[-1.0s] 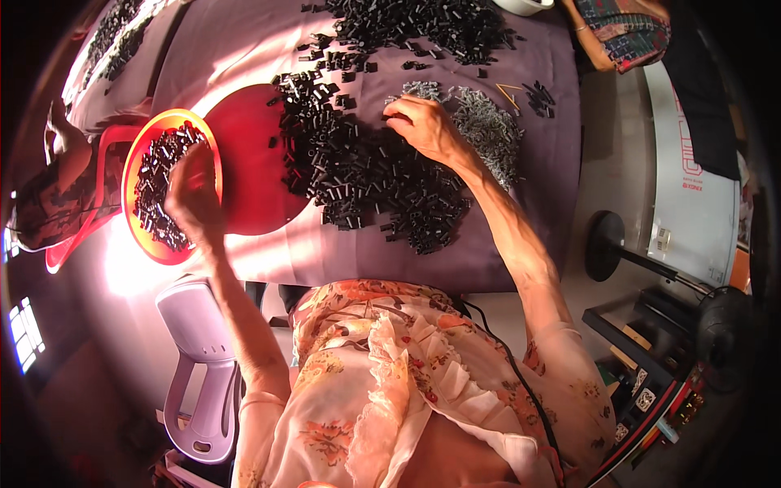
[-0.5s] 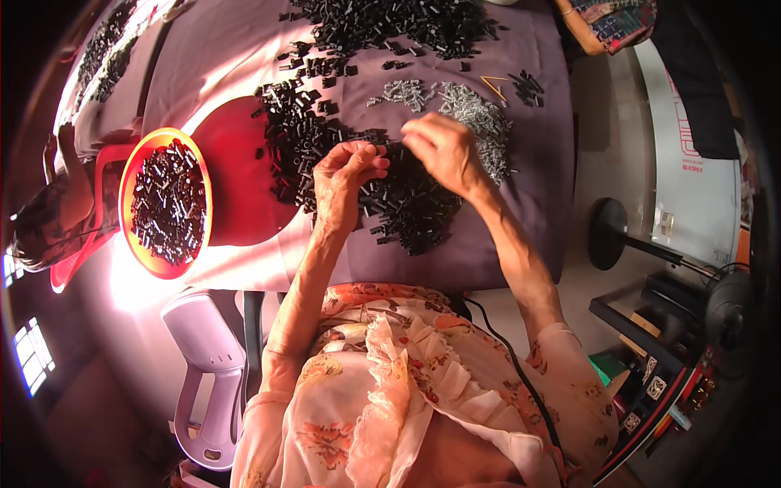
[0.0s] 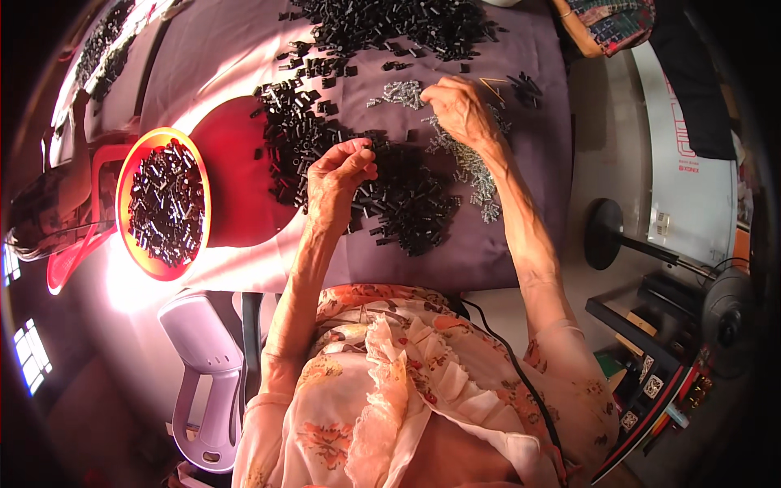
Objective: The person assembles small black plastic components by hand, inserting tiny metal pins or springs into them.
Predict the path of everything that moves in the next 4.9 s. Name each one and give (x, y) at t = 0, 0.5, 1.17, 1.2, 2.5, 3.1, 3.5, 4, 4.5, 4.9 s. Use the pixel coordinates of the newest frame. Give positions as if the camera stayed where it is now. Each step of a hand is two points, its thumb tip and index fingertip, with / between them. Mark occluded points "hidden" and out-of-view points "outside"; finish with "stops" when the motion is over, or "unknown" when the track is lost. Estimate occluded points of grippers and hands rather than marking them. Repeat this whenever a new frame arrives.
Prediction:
small black plastic clip piece: (370, 148) (369, 148) (379, 139) (377, 137) (386, 120) (384, 115) (353, 106) (312, 97) (343, 102) (374, 105)
small black plastic clip piece: hidden hidden hidden hidden hidden hidden hidden hidden (367, 97) (384, 99)
left hand: (367, 151)/(367, 144) (366, 152)/(368, 145) (377, 147)/(376, 135) (377, 144)/(376, 133) (364, 116)/(379, 113) (365, 113)/(377, 111) (350, 104)/(355, 100) (307, 104)/(312, 99) (340, 109)/(342, 108) (371, 114)/(371, 113)
right hand: (434, 99)/(428, 98) (428, 107)/(418, 105) (427, 117)/(433, 115) (425, 116)/(430, 115) (406, 116)/(405, 108) (395, 115)/(391, 107) (362, 95)/(357, 89) (353, 131)/(358, 130) (372, 98)/(369, 101) (394, 93)/(383, 92)

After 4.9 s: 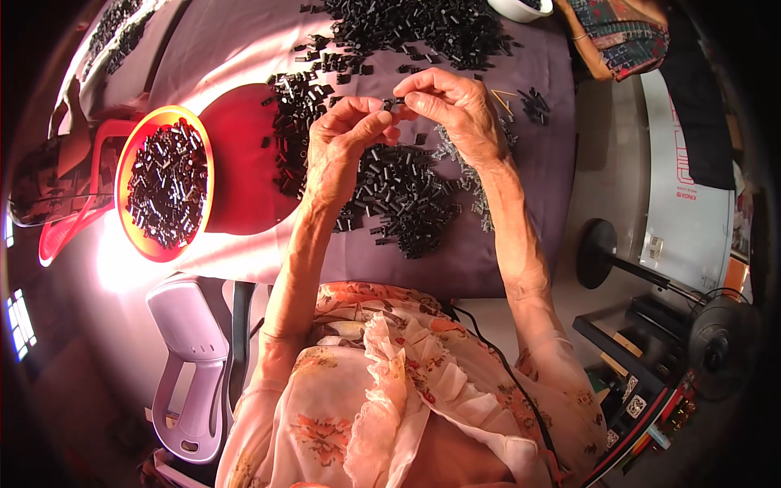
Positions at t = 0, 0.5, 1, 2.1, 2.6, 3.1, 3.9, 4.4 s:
small black plastic clip piece: (388, 105) (395, 110) (402, 119) (411, 124) (407, 114) (405, 124) (408, 132) hidden
left hand: (384, 114)/(385, 113) (394, 120)/(393, 116) (400, 128)/(399, 123) (409, 131)/(410, 128) (398, 124)/(401, 125) (389, 116)/(410, 123) (395, 121)/(412, 126) (379, 118)/(389, 123)
right hand: (410, 95)/(399, 93) (411, 98)/(399, 93) (414, 108)/(397, 94) (414, 118)/(405, 98) (412, 131)/(414, 103) (408, 133)/(417, 118) (412, 141)/(424, 130) (411, 148)/(415, 103)

